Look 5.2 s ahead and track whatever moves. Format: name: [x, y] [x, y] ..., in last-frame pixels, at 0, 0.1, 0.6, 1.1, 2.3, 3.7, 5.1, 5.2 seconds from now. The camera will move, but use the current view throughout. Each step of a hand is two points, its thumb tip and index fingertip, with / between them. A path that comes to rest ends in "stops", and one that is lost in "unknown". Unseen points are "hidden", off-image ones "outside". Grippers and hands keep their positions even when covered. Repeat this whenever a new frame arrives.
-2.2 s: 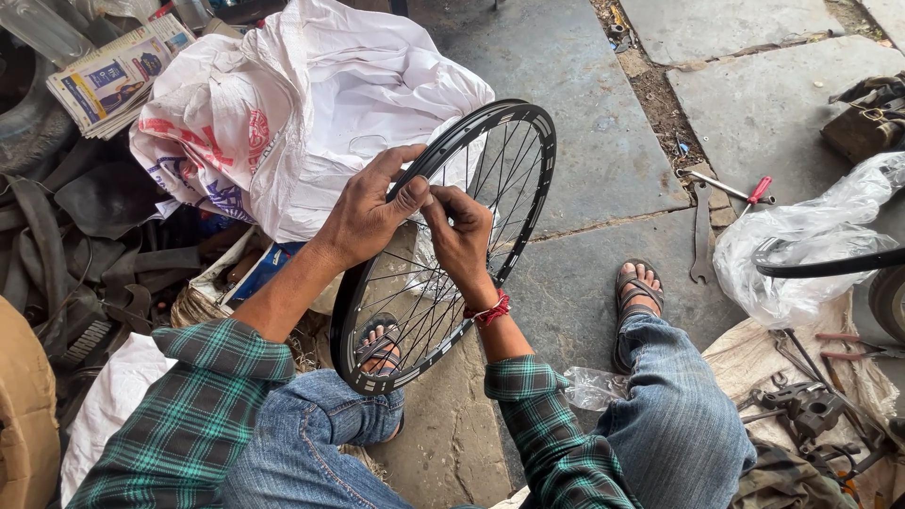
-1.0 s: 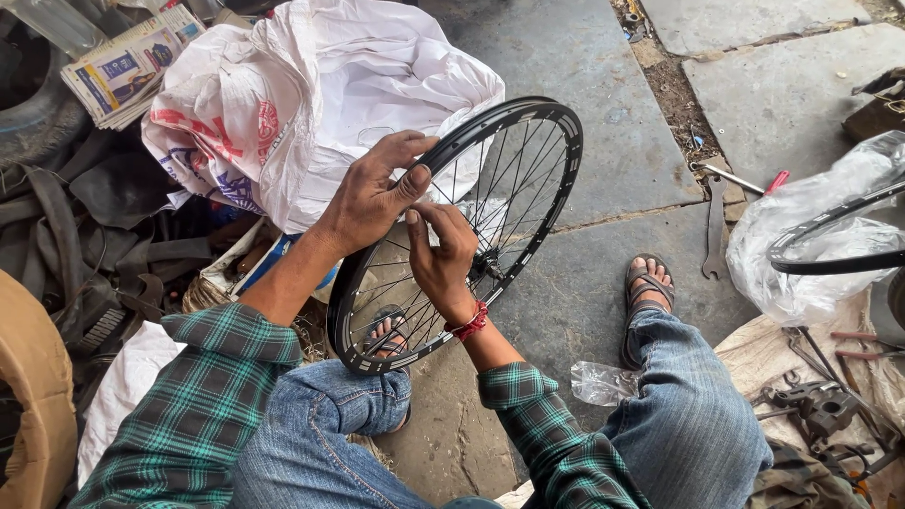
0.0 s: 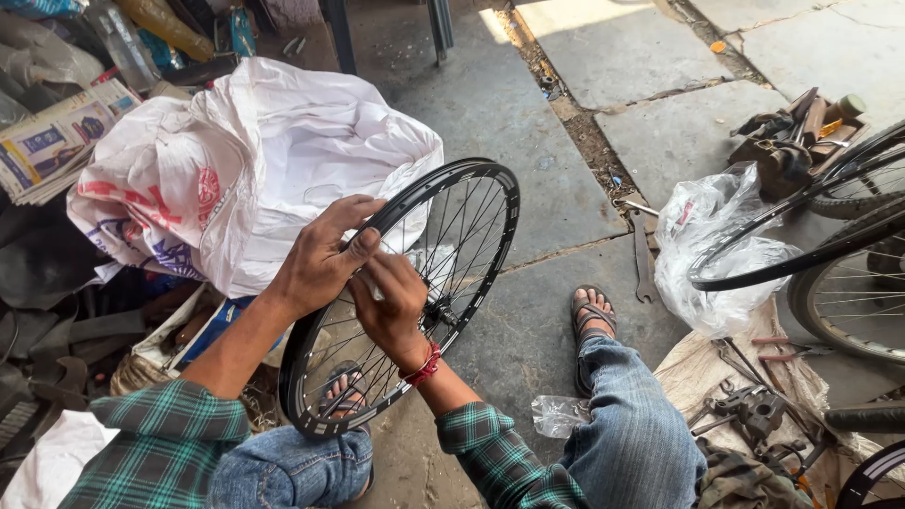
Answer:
right hand: [354, 275]/[363, 261] [357, 270]/[363, 265] [360, 266]/[366, 264] [358, 270]/[364, 257] [354, 267]/[353, 260] [359, 267]/[361, 261] [337, 300]/[340, 294] [338, 297]/[341, 293]

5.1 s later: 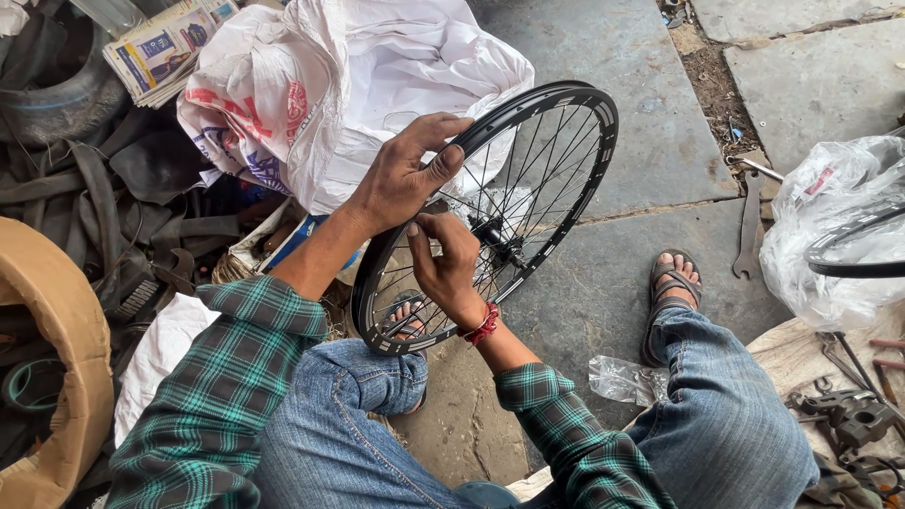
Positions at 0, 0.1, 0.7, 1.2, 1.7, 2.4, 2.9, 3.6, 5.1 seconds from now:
black spoked bicycle wheel: [488, 221] [488, 220] [484, 229] [486, 237] [482, 238] [485, 224] [484, 212] [485, 212] [495, 240]
left hand: [460, 158]/[470, 125] [460, 158]/[470, 124] [460, 157]/[467, 122] [468, 167]/[477, 132] [465, 164]/[472, 132] [462, 157]/[468, 126] [450, 150]/[462, 118] [453, 152]/[463, 119] [494, 211]/[507, 139]
right hand: [412, 227]/[415, 221] [413, 223]/[417, 220] [416, 229]/[420, 220] [416, 231]/[424, 224] [412, 233]/[421, 221] [419, 224]/[419, 220] [412, 222]/[412, 218] [408, 222]/[407, 215] [513, 171]/[511, 157]

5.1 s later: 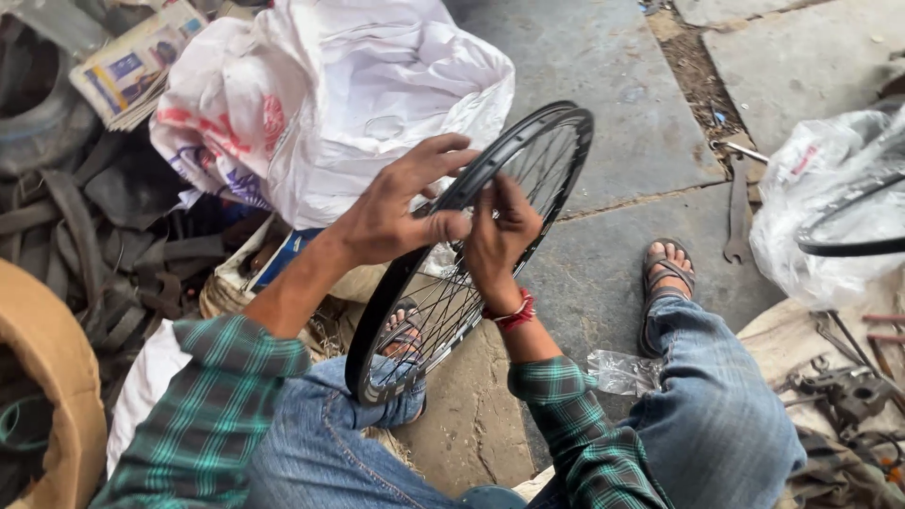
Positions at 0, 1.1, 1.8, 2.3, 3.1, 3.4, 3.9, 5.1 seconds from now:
left hand: [464, 229]/[475, 151] [469, 217]/[472, 149] [469, 218]/[470, 152] [465, 215]/[469, 148] [456, 208]/[458, 145] [454, 207]/[455, 145] [458, 214]/[459, 149] [464, 221]/[466, 155]
right hand: [486, 181]/[483, 167] [481, 174]/[491, 159] [490, 166]/[487, 164] [481, 170]/[490, 158] [476, 170]/[467, 163] [471, 171]/[470, 153] [472, 173]/[475, 157] [479, 177]/[482, 165]

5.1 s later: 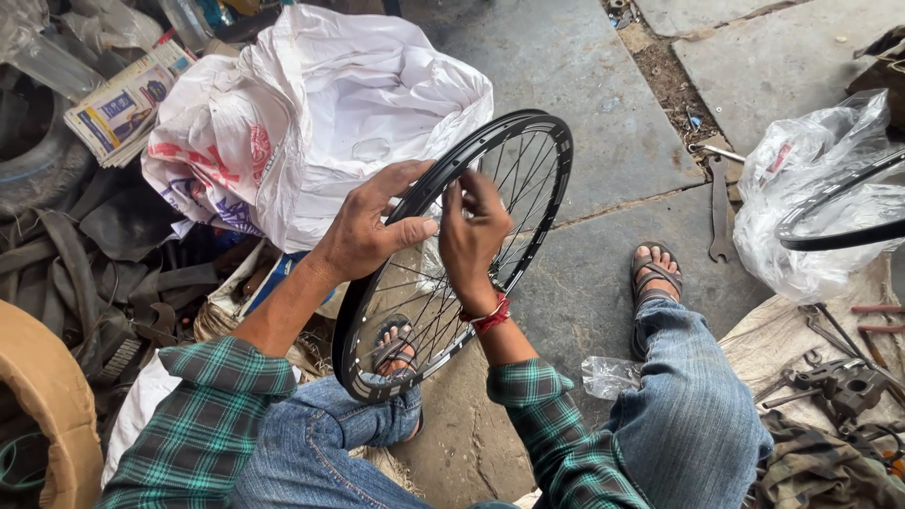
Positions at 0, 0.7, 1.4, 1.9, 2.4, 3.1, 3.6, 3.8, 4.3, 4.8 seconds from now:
black spoked bicycle wheel: [455, 257] [452, 251] [454, 253] [459, 250] [459, 250] [445, 247] stops
left hand: [437, 225]/[437, 162] [427, 217]/[425, 157] [429, 223]/[429, 162] [440, 235]/[442, 167] [436, 229]/[440, 165] [415, 206]/[412, 150] [410, 206]/[405, 150] [407, 203]/[404, 149] [399, 196]/[414, 159] [400, 195]/[411, 158]
right hand: [455, 182]/[457, 171] [447, 178]/[438, 174] [448, 176]/[447, 169] [462, 177]/[466, 183] [460, 180]/[459, 174] [432, 183]/[437, 166] [423, 190]/[431, 162] [426, 189]/[432, 171] [411, 194]/[412, 186] [415, 197]/[410, 188]

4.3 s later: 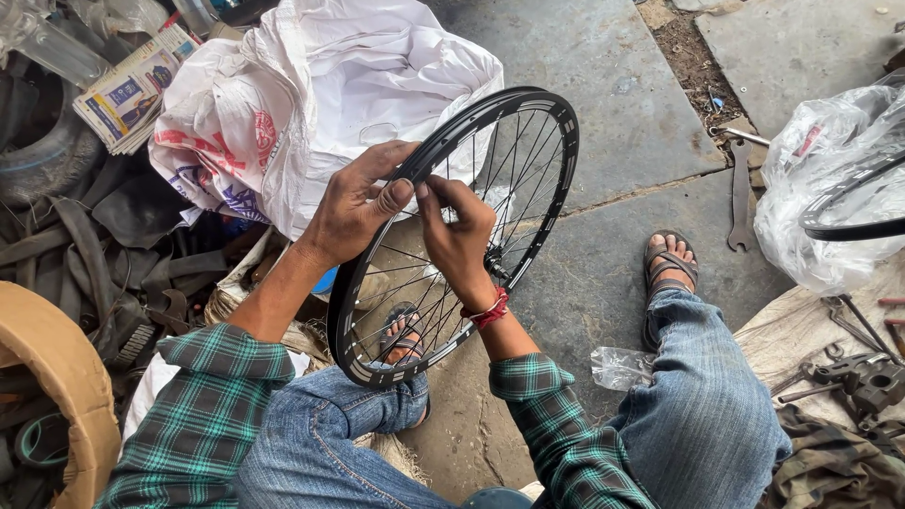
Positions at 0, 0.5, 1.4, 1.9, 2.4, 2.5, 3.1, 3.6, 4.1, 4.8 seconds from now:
left hand: [407, 189]/[422, 150] [408, 189]/[419, 149] [419, 200]/[434, 159] [426, 203]/[441, 160] [421, 198]/[438, 159] [422, 197]/[439, 159] [426, 198]/[441, 154] [421, 194]/[439, 154] [424, 197]/[441, 156] [418, 188]/[431, 148]
right hand: [419, 187]/[421, 179] [424, 190]/[419, 180] [435, 193]/[440, 189] [438, 190]/[455, 188] [433, 190]/[446, 189] [431, 192]/[448, 182] [432, 194]/[447, 177] [430, 186]/[448, 183] [438, 186]/[452, 189] [431, 189]/[432, 186]

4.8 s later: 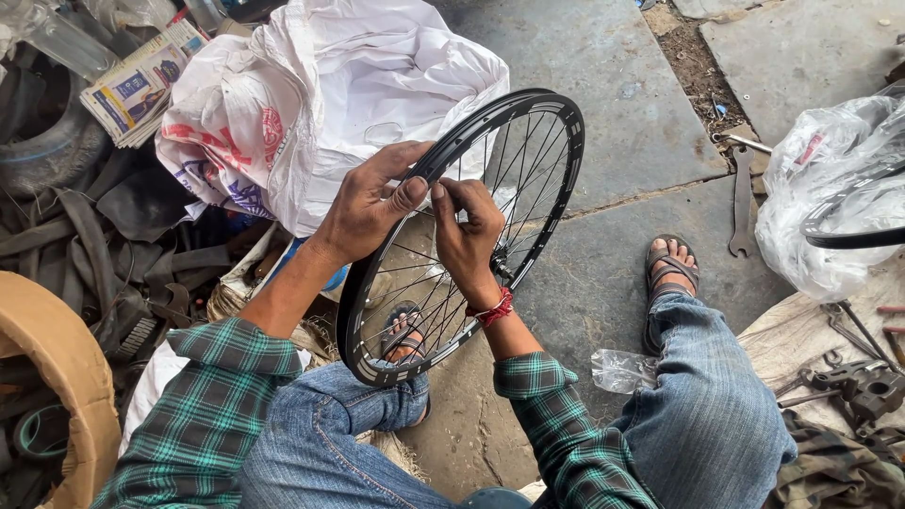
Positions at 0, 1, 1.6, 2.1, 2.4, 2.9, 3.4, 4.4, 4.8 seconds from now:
left hand: [422, 186]/[436, 146] [419, 193]/[437, 154] [380, 174]/[414, 146] [385, 184]/[414, 147] [381, 180]/[408, 145] [397, 187]/[422, 151] [400, 184]/[423, 147] [393, 181]/[419, 147] [385, 179]/[411, 146]
right hand: [435, 187]/[436, 184] [432, 188]/[438, 184] [394, 215]/[399, 199] [393, 211]/[390, 206] [392, 213]/[386, 200] [395, 210]/[405, 204] [397, 217]/[409, 200] [398, 212]/[403, 202] [378, 235]/[386, 217]

